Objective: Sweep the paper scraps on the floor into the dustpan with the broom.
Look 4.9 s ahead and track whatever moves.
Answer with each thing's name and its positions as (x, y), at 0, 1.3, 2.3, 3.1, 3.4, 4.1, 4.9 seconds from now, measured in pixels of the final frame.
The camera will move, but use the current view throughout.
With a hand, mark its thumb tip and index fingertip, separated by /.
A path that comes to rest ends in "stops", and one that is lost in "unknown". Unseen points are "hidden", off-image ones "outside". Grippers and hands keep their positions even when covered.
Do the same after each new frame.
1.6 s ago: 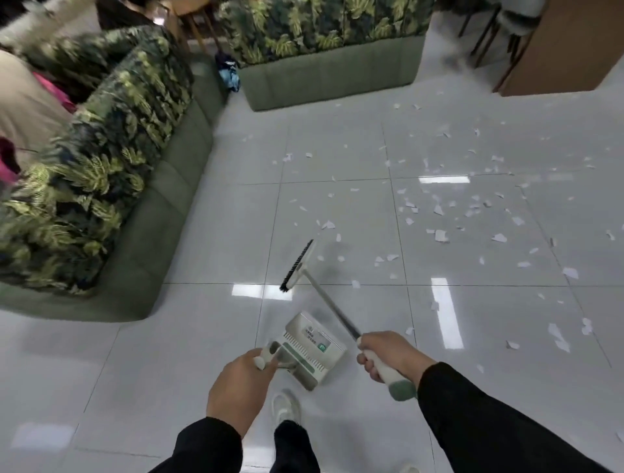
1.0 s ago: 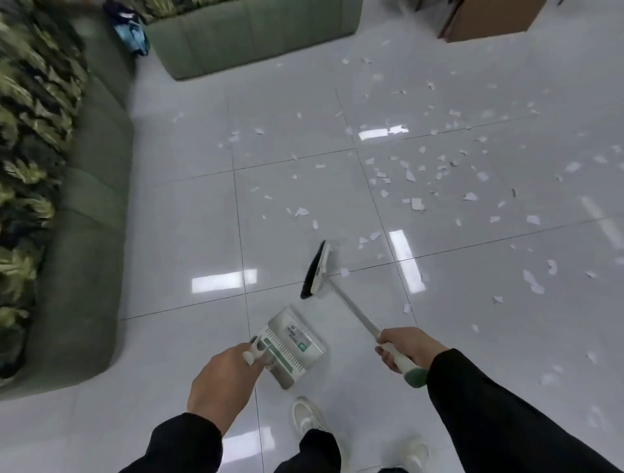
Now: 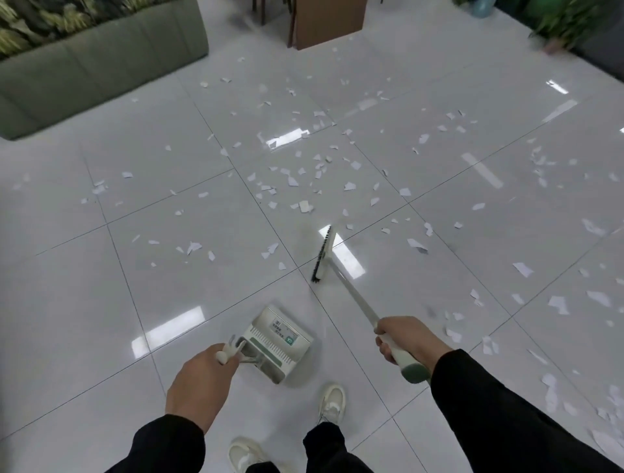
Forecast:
broom with green-tipped handle: (355, 295) (561, 357) (92, 246) (151, 176) (179, 146) outside (56, 129)
white and green long-handled dustpan: (273, 343) (383, 307) (38, 277) (35, 208) (77, 169) outside outside
white paper scraps: (307, 180) (307, 180) (307, 180) (307, 180) (183, 97) (261, 157) (261, 157)
left hand: (236, 348)/(234, 365) (346, 297)/(333, 318) (11, 279)/(3, 298) (12, 200)/(7, 212) (41, 166)/(47, 172) outside outside
right hand: (379, 336)/(378, 337) (582, 396)/(580, 405) (118, 268)/(117, 271) (171, 179)/(177, 182) (188, 161)/(190, 162) outside (58, 142)/(60, 145)

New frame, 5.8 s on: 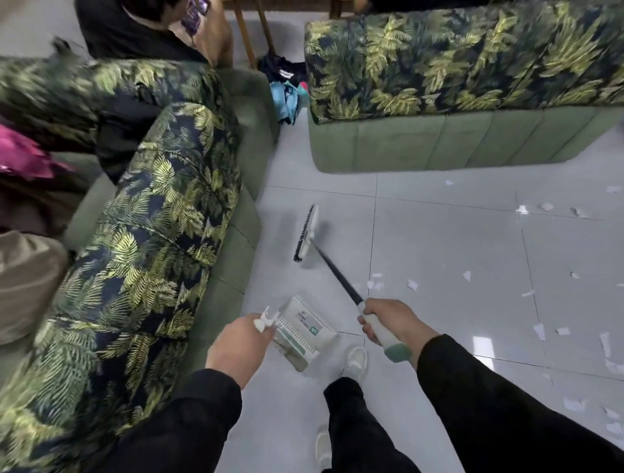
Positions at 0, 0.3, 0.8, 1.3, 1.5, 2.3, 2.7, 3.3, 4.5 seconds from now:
broom with green-tipped handle: (339, 277) (317, 226) (381, 239) (473, 316) (456, 301) (599, 404) outside (480, 115) (552, 201)
white and green long-handled dustpan: (300, 334) (292, 263) (321, 243) (339, 257) (332, 261) (415, 279) (472, 251) (434, 128) (463, 142)
left hand: (276, 320)/(269, 335) (261, 270)/(258, 279) (297, 233)/(294, 244) (318, 238)/(312, 243) (312, 240)/(304, 244) (400, 250)/(384, 257) (456, 226)/(445, 234) (421, 120)/(412, 125) (458, 128)/(452, 130)
right hand: (365, 315)/(363, 315) (336, 252)/(335, 251) (402, 273)/(400, 275) (483, 362)/(478, 370) (465, 361)/(459, 364) (611, 459)/(608, 461) outside (482, 134)/(477, 140) (543, 231)/(532, 233)

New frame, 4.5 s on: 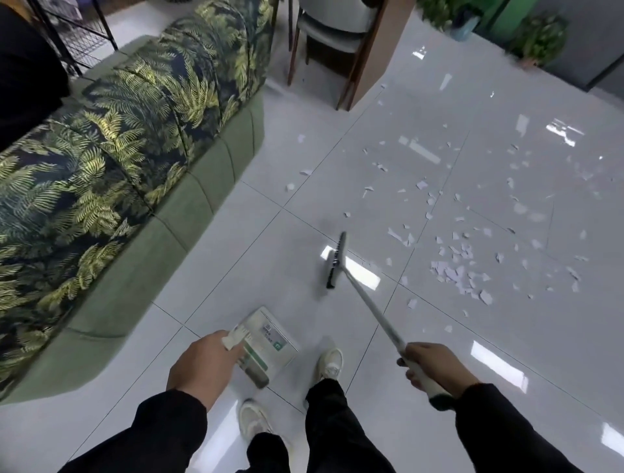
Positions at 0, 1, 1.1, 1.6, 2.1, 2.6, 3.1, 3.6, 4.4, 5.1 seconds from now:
broom with green-tipped handle: (372, 309) (461, 229) (437, 207) (294, 121) (359, 133) (364, 83) (338, 66) (426, 92) (402, 44) (445, 30)
white and green long-handled dustpan: (261, 346) (351, 220) (344, 207) (274, 148) (276, 125) (303, 93) (326, 62) (369, 59) (374, 33) (389, 14)
left hand: (237, 338)/(235, 348) (336, 204)/(323, 209) (330, 192)/(314, 194) (262, 140)/(252, 147) (267, 119)/(262, 126) (287, 85)/(281, 91) (308, 54)/(304, 61) (355, 49)/(348, 57) (360, 25)/(355, 27) (382, 6)/(378, 10)
right hand: (408, 359)/(402, 365) (494, 251)/(493, 257) (473, 230)/(471, 236) (317, 138)/(315, 144) (377, 145)/(375, 154) (382, 99)/(378, 106) (352, 79)/(352, 84) (441, 104)/(440, 112) (409, 55)/(407, 62) (457, 37)/(453, 42)

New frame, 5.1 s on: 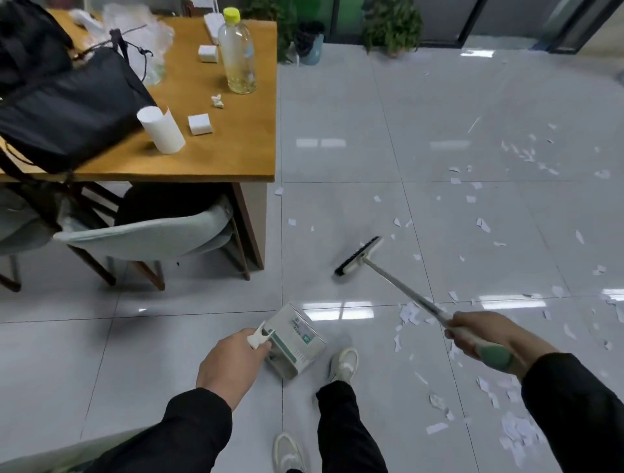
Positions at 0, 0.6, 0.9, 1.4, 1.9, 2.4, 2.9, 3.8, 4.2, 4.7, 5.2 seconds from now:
broom with green-tipped handle: (404, 288) (320, 169) (321, 180) (372, 222) (500, 316) (509, 325) (583, 388) outside outside (585, 465) (487, 349)
white and green long-handled dustpan: (291, 341) (311, 245) (318, 222) (350, 229) (406, 312) (445, 391) (507, 418) (589, 378) (579, 313) (530, 308) (509, 274)
left hand: (267, 336)/(263, 347) (286, 253)/(281, 265) (299, 234)/(297, 243) (330, 234)/(330, 240) (380, 310)/(379, 320) (414, 365)/(411, 376) (478, 398)/(476, 416) (558, 348)/(556, 354) (557, 294)/(552, 296) (536, 276)/(526, 274) (524, 251)/(518, 251)
right hand: (450, 322)/(446, 331) (337, 191)/(335, 198) (331, 195)/(332, 200) (403, 249)/(404, 260) (538, 355)/(541, 369) (558, 391)/(548, 388) outside outside outside (544, 460)/(545, 461) (467, 334)/(464, 338)

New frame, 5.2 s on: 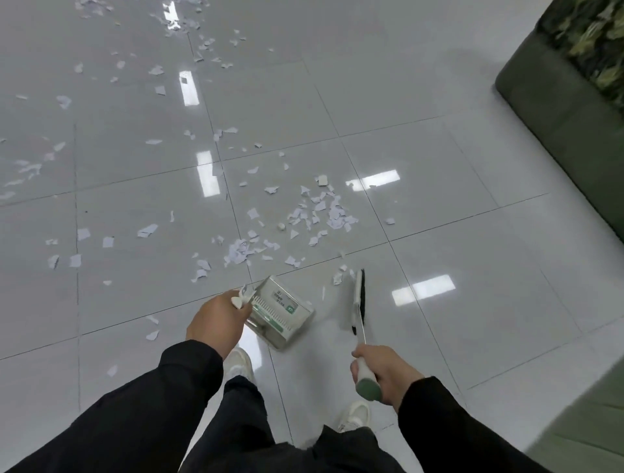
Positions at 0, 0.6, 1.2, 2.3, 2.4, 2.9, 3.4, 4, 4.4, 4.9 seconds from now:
broom with green-tipped handle: (362, 336) (244, 248) (344, 228) (440, 151) (429, 152) (316, 101) (333, 74) (323, 110) (246, 95) (270, 59)
white and green long-handled dustpan: (277, 311) (186, 269) (264, 207) (356, 127) (351, 121) (295, 103) (287, 85) (276, 109) (226, 137) (203, 114)
white paper scraps: (317, 215) (317, 215) (317, 215) (317, 215) (317, 215) (278, 157) (228, 131) (228, 131) (206, 136) (203, 184)
left hand: (248, 298)/(245, 297) (169, 257)/(169, 260) (240, 200)/(237, 212) (338, 118)/(328, 124) (331, 115)/(327, 119) (284, 97)/(282, 104) (272, 84)/(270, 86) (252, 113)/(256, 119) (203, 145)/(211, 151) (177, 120)/(183, 126)
right hand: (355, 359)/(357, 359) (251, 285)/(252, 284) (332, 251)/(330, 250) (435, 172)/(435, 174) (424, 169)/(424, 171) (317, 117)/(314, 116) (341, 93)/(340, 94) (324, 126)/(325, 119) (257, 107)/(259, 104) (279, 70)/(281, 73)

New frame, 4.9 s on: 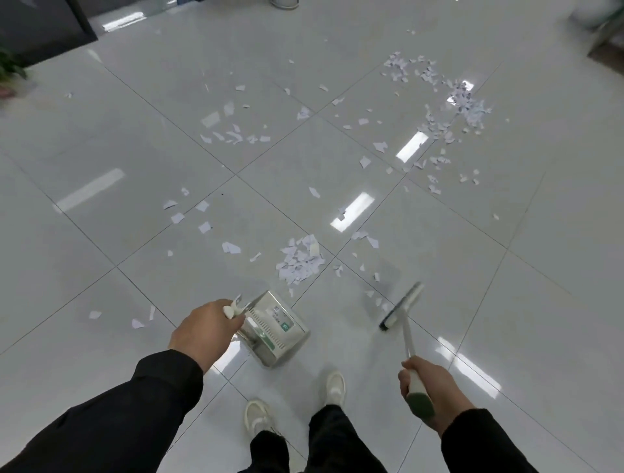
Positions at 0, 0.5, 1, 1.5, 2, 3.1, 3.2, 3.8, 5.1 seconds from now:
broom with green-tipped handle: (409, 341) (374, 244) (357, 192) (347, 302) (373, 413) (331, 195) (306, 226) (268, 280) outside
white and green long-handled dustpan: (271, 328) (300, 265) (294, 255) (317, 393) outside (339, 281) (324, 300) (227, 393) outside
left hand: (241, 313)/(237, 323) (265, 267)/(262, 280) (264, 273)/(266, 282) (298, 445)/(308, 460) outside (331, 314)/(340, 320) (315, 337)/(328, 343) (214, 419)/(224, 430) outside
right hand: (402, 367)/(401, 368) (360, 254)/(362, 251) (354, 210)/(354, 210) (391, 321)/(390, 320) (409, 394)/(409, 395) (366, 199)/(368, 198) (343, 227)/(345, 227) (305, 269)/(308, 270) (20, 351)/(23, 351)

